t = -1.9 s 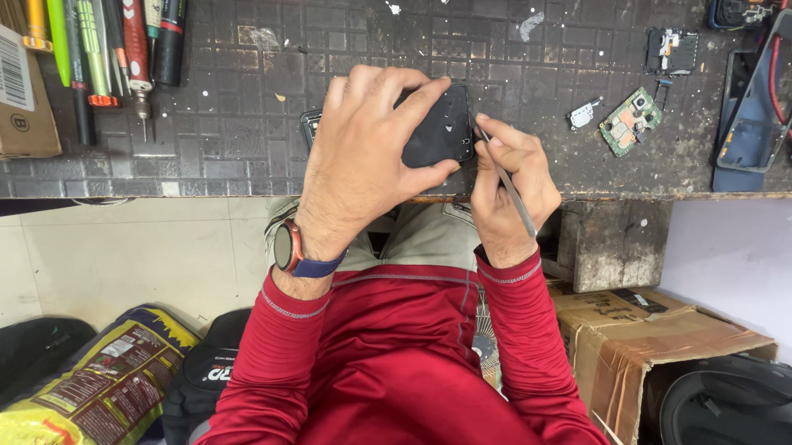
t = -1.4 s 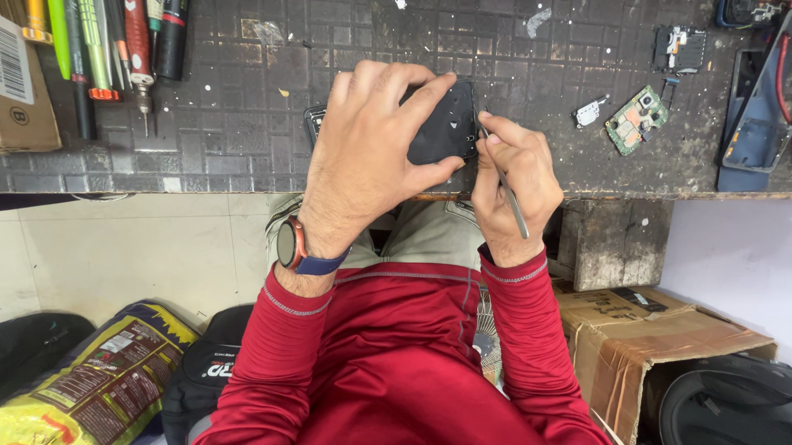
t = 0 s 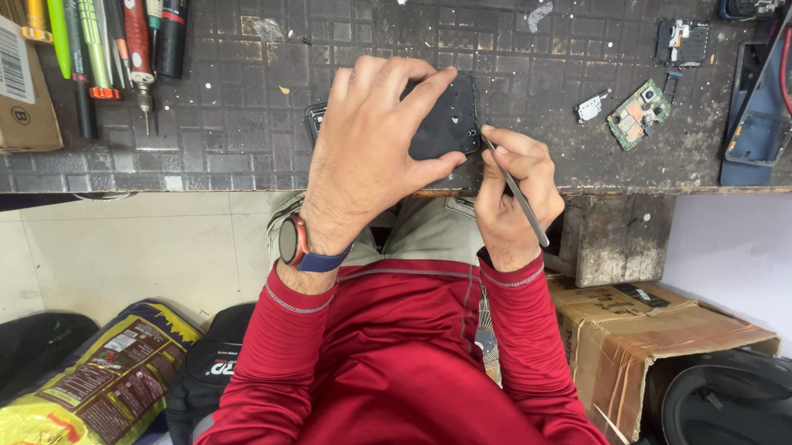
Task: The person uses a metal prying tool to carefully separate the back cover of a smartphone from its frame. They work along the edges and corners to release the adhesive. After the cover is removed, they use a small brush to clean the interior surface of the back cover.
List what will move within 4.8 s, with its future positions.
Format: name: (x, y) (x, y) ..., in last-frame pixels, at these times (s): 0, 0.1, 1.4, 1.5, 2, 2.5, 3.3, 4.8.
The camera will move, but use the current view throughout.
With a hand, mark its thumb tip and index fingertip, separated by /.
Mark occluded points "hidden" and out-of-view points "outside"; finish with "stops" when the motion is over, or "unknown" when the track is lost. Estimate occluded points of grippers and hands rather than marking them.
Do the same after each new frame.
black smartphone frame: (398, 124) (398, 124) (398, 124) (398, 125) (398, 124) (400, 125) (403, 133) (223, 137)
metal tweezers (prying tool): (515, 189) (516, 189) (541, 186) (539, 186) (527, 187) (525, 193) (584, 3) outside
left hand: (454, 161)/(450, 70) (454, 162)/(450, 72) (453, 162)/(450, 72) (452, 162)/(449, 72) (453, 161)/(450, 70) (454, 166)/(453, 75) (457, 173)/(456, 80) (116, 190)/(240, 65)
right hand: (489, 145)/(508, 157) (491, 144)/(509, 157) (501, 144)/(521, 150) (496, 143)/(518, 151) (492, 143)/(508, 149) (490, 147)/(509, 157) (534, 59)/(537, 55) outside

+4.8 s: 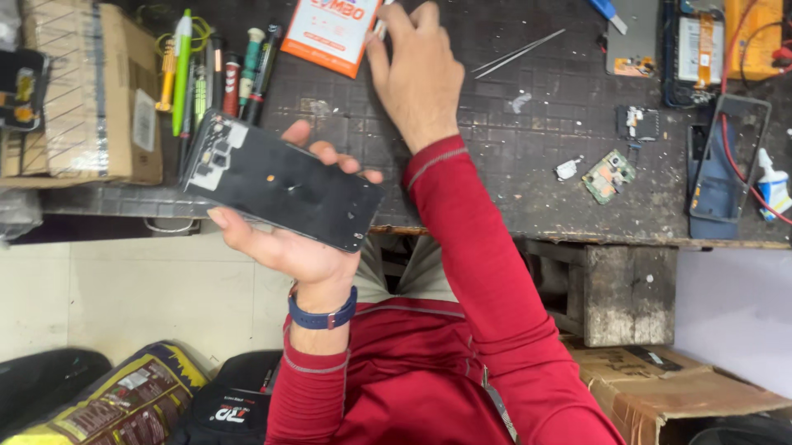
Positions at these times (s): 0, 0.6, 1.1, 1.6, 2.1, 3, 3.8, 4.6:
black smartphone frame: (282, 182) (292, 182) (337, 183) (368, 196) (375, 174) (358, 185) stops
orange and white toothbrush with green bristles: (381, 22) (438, 30) (467, 259) (456, 276) (447, 264) (436, 274) (440, 278) (449, 269)
left hand: (204, 214)/(301, 133) (203, 221)/(314, 132) (262, 191)/(377, 142) (290, 199)/(419, 161) (305, 164)/(423, 147) (285, 189)/(404, 166) (287, 192)/(406, 165) (281, 198)/(402, 173)
right hand: (373, 30)/(385, 1) (426, 70)/(443, 36) (464, 282)/(472, 263) (451, 286)/(473, 264) (452, 277)/(449, 253) (443, 281)/(433, 264) (443, 283)/(434, 269) (445, 279)/(448, 269)

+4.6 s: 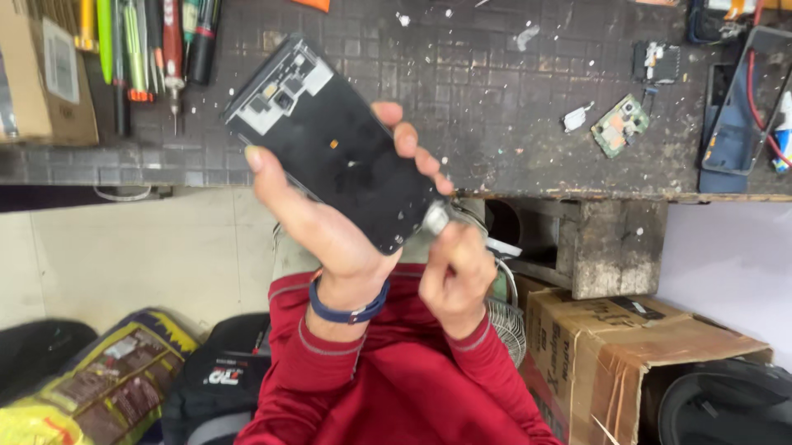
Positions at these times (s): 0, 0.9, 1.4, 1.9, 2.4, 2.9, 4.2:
black smartphone frame: (335, 146) (335, 148) (417, 132) (465, 140) (455, 165) stops
orange and white toothbrush with green bristles: (443, 232) (431, 248) (496, 232) (567, 206) (564, 212) (572, 224) (570, 231)
left hand: (244, 156)/(389, 123) (242, 154)/(389, 117) (383, 152)/(419, 113) (458, 184)/(449, 124) (438, 174)/(446, 146) (461, 211)/(457, 159) (457, 181)/(457, 167)
right hand: (437, 242)/(441, 233) (431, 250)/(438, 244) (456, 208)/(474, 201) (540, 205)/(508, 191) (535, 222)/(512, 194) (536, 238)/(515, 229) (531, 236)/(528, 240)

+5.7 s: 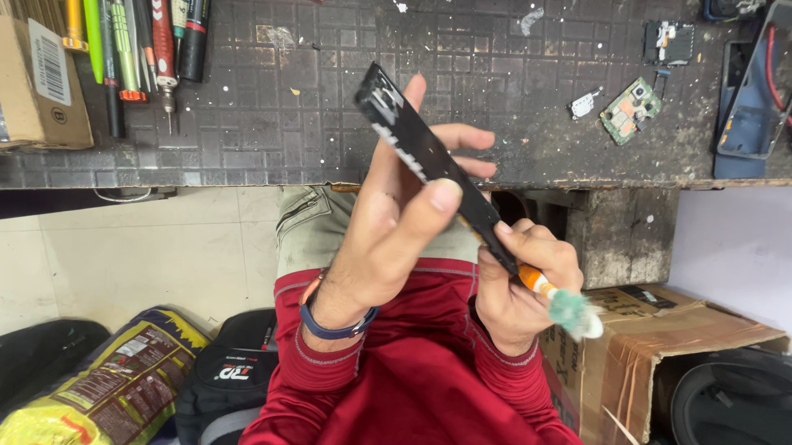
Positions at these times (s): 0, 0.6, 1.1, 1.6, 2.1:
black smartphone frame: (436, 167) (346, 160) (332, 166) (339, 168) (387, 169)
orange and white toothbrush with green bristles: (537, 282) (470, 266) (444, 282) (475, 253) (493, 283)
left hand: (444, 186)/(416, 85) (233, 162)/(382, 87) (217, 177)/(389, 120) (225, 170)/(397, 132) (305, 137)/(428, 102)
right hand: (483, 238)/(514, 233) (459, 264)/(489, 258) (445, 284)/(442, 275) (474, 269)/(466, 268) (483, 286)/(507, 257)

